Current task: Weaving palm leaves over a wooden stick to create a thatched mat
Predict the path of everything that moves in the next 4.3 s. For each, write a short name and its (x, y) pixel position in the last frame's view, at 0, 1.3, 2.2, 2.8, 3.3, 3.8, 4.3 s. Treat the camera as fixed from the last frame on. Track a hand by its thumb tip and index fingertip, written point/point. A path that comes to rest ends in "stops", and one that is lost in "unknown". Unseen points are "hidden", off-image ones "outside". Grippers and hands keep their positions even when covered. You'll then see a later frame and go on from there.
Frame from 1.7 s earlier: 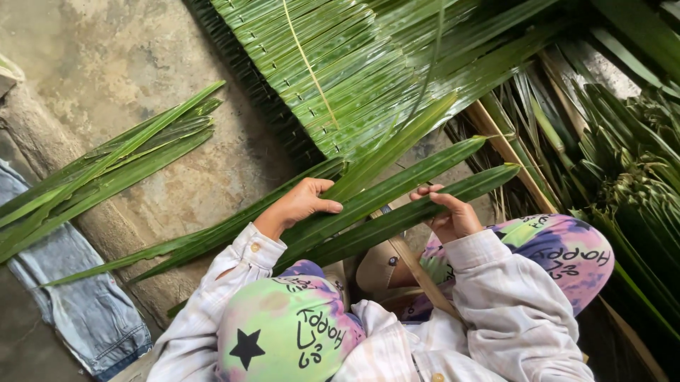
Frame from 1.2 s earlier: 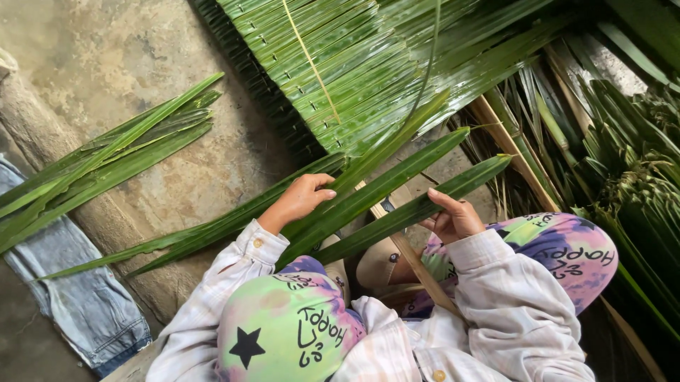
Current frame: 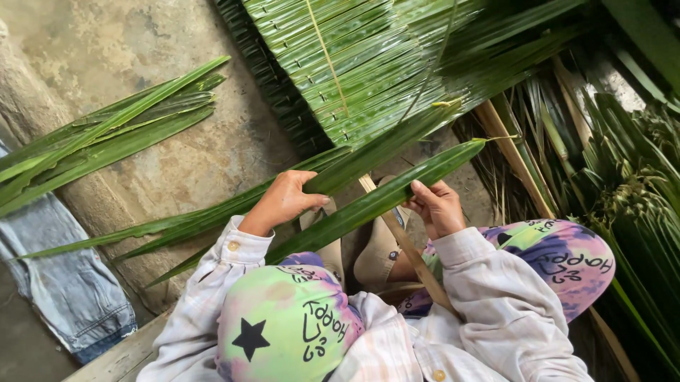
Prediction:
bunch of green palm leaves: (367, 191) (354, 190) (371, 164) (370, 199) (391, 190) (390, 191) (393, 206)
left hand: (328, 204)/(323, 195) (330, 218)/(336, 204) (322, 194)/(329, 170) (319, 189)/(326, 174) (365, 204)/(376, 172) (371, 204)/(378, 176) (358, 205)/(360, 200)
right hand: (415, 183)/(416, 181) (409, 191)/(408, 171) (408, 154)/(407, 153) (428, 173)/(427, 167) (423, 185)/(415, 155) (418, 189)/(410, 156) (448, 175)/(444, 149)

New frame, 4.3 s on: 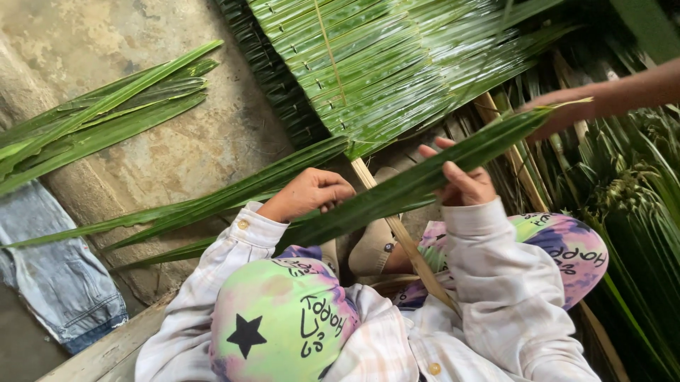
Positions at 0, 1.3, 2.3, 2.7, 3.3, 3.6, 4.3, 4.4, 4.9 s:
bunch of green palm leaves: (388, 197) (380, 192) (385, 189) (387, 194) (381, 196) (376, 198) (381, 183) (377, 178) (389, 169)
single green palm leaf: (234, 194) (234, 194) (234, 194) (227, 176) (215, 197) (283, 201) hidden hidden hidden
left hand: (353, 196)/(355, 191) (342, 181)/(343, 173) (282, 172)/(272, 154) (276, 169)/(277, 162) (243, 202)/(246, 191) (318, 198)/(315, 194) (349, 171)/(338, 170) (350, 170)/(347, 165) (366, 166)/(359, 163)
right hand: (444, 166)/(441, 139) (421, 175)/(412, 159) (439, 164)/(436, 158) (448, 172)/(445, 169) (440, 176)/(435, 168) (423, 178)/(419, 170) (423, 165)/(417, 155) (426, 165)/(421, 157) (417, 165)/(419, 160)

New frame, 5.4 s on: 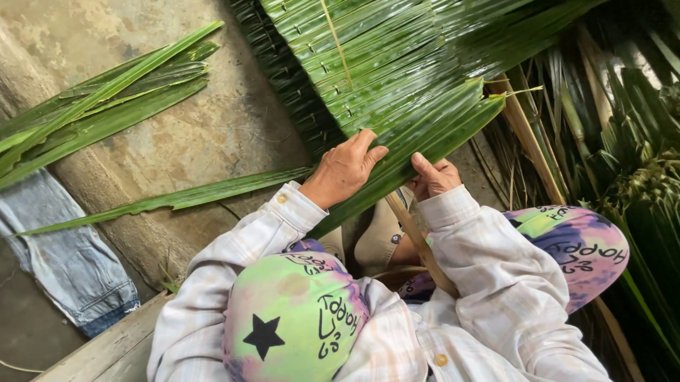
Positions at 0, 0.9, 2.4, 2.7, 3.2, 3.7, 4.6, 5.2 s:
bunch of green palm leaves: (395, 154) (396, 151) (378, 148) (379, 148) (370, 152) (370, 147) (403, 131) (406, 138)
left hand: (385, 151)/(374, 146) (385, 155)/(374, 146) (350, 159)/(344, 152) (352, 162)/(345, 156) (348, 160)/(341, 155) (353, 164)/(344, 158) (352, 154)/(333, 163) (374, 147)/(350, 152)
right hand: (408, 153)/(410, 156) (396, 145)/(404, 144) (412, 116)/(423, 123) (416, 117)/(426, 124) (376, 130)/(383, 145) (365, 134)/(381, 141) (366, 138)/(381, 150) (366, 144)/(381, 155)

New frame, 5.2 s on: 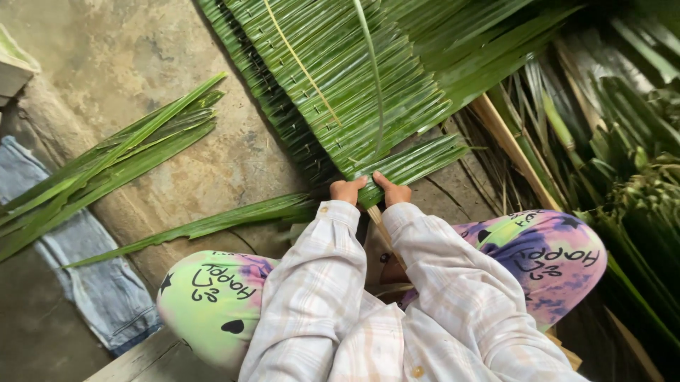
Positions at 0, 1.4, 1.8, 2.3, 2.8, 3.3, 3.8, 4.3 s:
bunch of green palm leaves: (409, 166) (436, 134) (435, 139) (427, 170) (414, 149) (412, 147) (406, 141) (404, 144)
left hand: (377, 177)/(356, 181) (370, 160)/(361, 159) (373, 162)/(365, 165) (345, 168)/(356, 175) (335, 163)/(346, 172) (331, 161)/(339, 170) (327, 160)/(335, 166) (340, 162)/(335, 163)
right hand: (370, 174)/(387, 182) (419, 123)/(439, 128) (423, 121)/(446, 130) (429, 156)/(447, 182) (420, 135)/(434, 142) (409, 135)/(419, 144) stops

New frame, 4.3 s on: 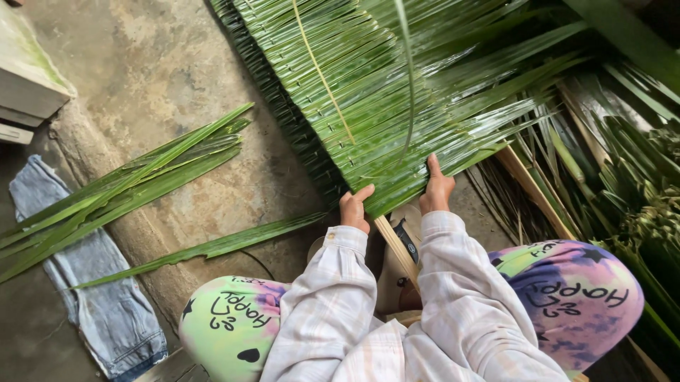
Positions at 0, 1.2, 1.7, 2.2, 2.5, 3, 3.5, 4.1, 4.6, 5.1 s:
thin pale stitching strip: (317, 66) (321, 57) (256, 54) (410, 219) (412, 242) (396, 225) (414, 234) (439, 120) (415, 104) (414, 85)
left hand: (369, 188)/(362, 189) (355, 143)/(347, 140) (331, 125)/(331, 122) (359, 187)/(358, 183) (359, 189)/(357, 187) (364, 193)/(357, 192) (364, 191)/(359, 190) (358, 204)/(361, 197) (352, 223)/(352, 216) (370, 216)/(370, 214)
right hand: (435, 159)/(439, 171) (379, 176)/(391, 185) (379, 178)/(391, 188) (375, 181)/(387, 188) (373, 180)/(387, 190) (376, 184)/(386, 192) (378, 184)/(386, 193) (377, 181)/(385, 191) (379, 181)/(387, 190) (382, 177)/(391, 187)

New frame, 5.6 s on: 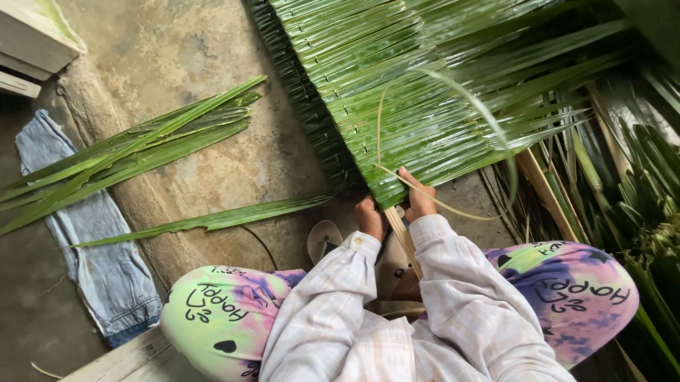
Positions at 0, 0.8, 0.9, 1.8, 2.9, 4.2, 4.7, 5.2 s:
bunch of green palm leaves: (444, 164) (445, 160) (444, 162) (456, 165) (462, 168) (452, 167) stops
thin pale stitching strip: (436, 74) (416, 84) (418, 85) (334, 305) (377, 110) (419, 133) (426, 101) (427, 228)
left hand: (385, 200)/(385, 200) (378, 193)/(381, 193) (369, 192)/(370, 191) outside (398, 141)/(389, 140) (441, 218)/(434, 226) (431, 200)/(433, 195) (522, 275)/(497, 293)
right hand: (395, 165)/(403, 176) (394, 162)/(403, 174) (395, 164)/(403, 176) (407, 167)/(411, 177) (409, 172)/(417, 182) (408, 169)/(415, 179) (414, 172)/(428, 185) (414, 167)/(421, 168)

